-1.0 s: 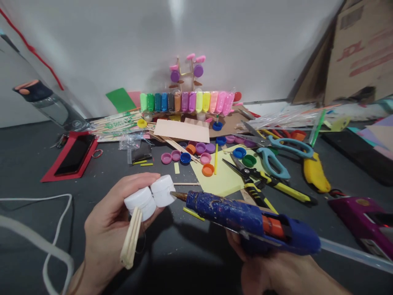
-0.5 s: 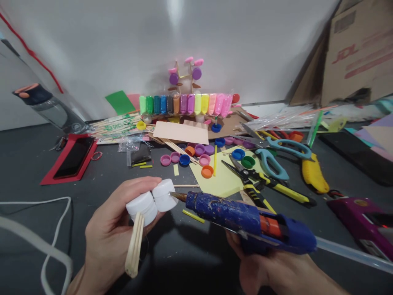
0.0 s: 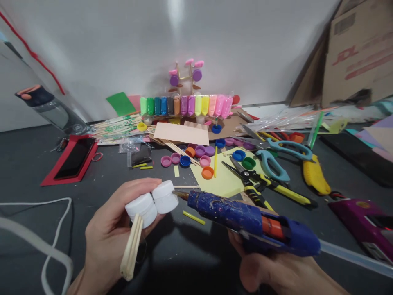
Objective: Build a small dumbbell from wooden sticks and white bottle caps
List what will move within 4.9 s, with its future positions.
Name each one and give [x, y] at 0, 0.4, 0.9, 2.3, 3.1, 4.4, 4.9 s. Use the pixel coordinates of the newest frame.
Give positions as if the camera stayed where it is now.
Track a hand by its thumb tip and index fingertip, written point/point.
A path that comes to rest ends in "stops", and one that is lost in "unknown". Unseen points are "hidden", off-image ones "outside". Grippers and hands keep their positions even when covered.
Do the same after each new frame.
blue hot glue gun: [253, 223] [255, 230] [255, 236] [251, 232] [252, 229] [256, 227] [210, 182]
white bottle caps with wooden stick bundle: [138, 220] [137, 219] [142, 221] [141, 220] [146, 222] [145, 217] [56, 203]
joined pair of white bottle caps: [165, 197] [163, 196] [166, 197] [165, 195] [168, 198] [168, 196] [100, 172]
left hand: [163, 207]/[160, 188] [163, 205]/[156, 188] [164, 207]/[161, 189] [161, 205]/[158, 189] [163, 209]/[162, 190] [167, 206]/[163, 189] [105, 185]/[77, 170]
right hand: [230, 252]/[250, 267] [233, 262]/[240, 255] [223, 273]/[245, 254] [224, 279]/[238, 256] [221, 258]/[238, 254] [225, 268]/[241, 256] [217, 186]/[211, 216]

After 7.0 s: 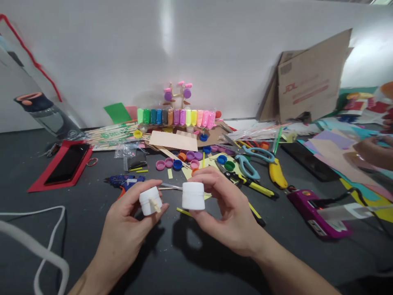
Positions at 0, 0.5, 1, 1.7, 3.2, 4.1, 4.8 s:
white bottle caps with wooden stick bundle: [152, 202] [157, 197] [151, 199] [156, 208] [155, 204] [158, 200] [168, 204]
joined pair of white bottle caps: [193, 196] [200, 189] [198, 192] [195, 197] [193, 195] [192, 194] [193, 199]
left hand: [168, 201]/[161, 183] [157, 202]/[155, 190] [149, 202]/[155, 182] [152, 209]/[159, 195] [157, 207]/[158, 194] [160, 204]/[160, 192] [166, 208]/[171, 200]
right hand: [192, 207]/[187, 188] [204, 194]/[194, 174] [204, 198]/[192, 185] [202, 203]/[189, 192] [197, 201]/[186, 189] [194, 198]/[185, 187] [194, 205]/[189, 197]

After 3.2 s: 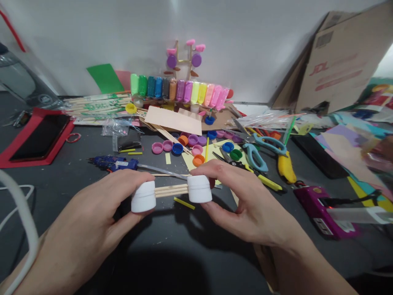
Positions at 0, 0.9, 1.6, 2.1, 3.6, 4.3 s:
white bottle caps with wooden stick bundle: [149, 196] [153, 189] [165, 189] [164, 189] [172, 205] [173, 209]
joined pair of white bottle caps: [200, 188] [197, 186] [194, 190] [193, 190] [206, 210] [208, 211]
left hand: [151, 201]/[154, 183] [155, 195]/[156, 180] [162, 197]/[168, 188] [164, 195]/[170, 183] [169, 215]/[176, 204] [174, 217]/[180, 208]
right hand: [204, 196]/[191, 181] [198, 191]/[188, 177] [194, 196]/[189, 187] [194, 195]/[188, 186] [205, 215]/[198, 203] [206, 217]/[199, 203]

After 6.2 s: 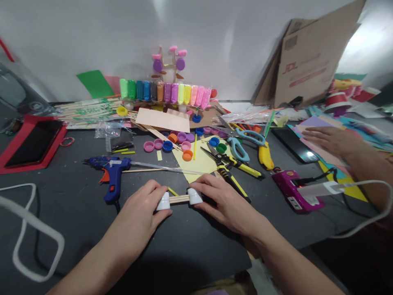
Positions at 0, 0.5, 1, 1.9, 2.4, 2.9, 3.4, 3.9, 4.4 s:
joined pair of white bottle caps: [195, 196] [195, 197] [196, 198] [199, 210] [197, 213] [195, 210] stops
left hand: [167, 205]/[171, 194] [168, 208]/[171, 191] [159, 190]/[156, 173] [161, 189]/[168, 184] [162, 196]/[161, 187] [160, 225]/[154, 217] [159, 232]/[154, 216] [159, 220]/[154, 213] [159, 219]/[154, 213]
right hand: [195, 202]/[187, 192] [194, 205]/[188, 186] [205, 191]/[201, 175] [196, 216]/[191, 200] [196, 223]/[190, 199] [194, 220]/[193, 204] [195, 219]/[192, 201] [195, 216]/[194, 204] [194, 216]/[195, 205]

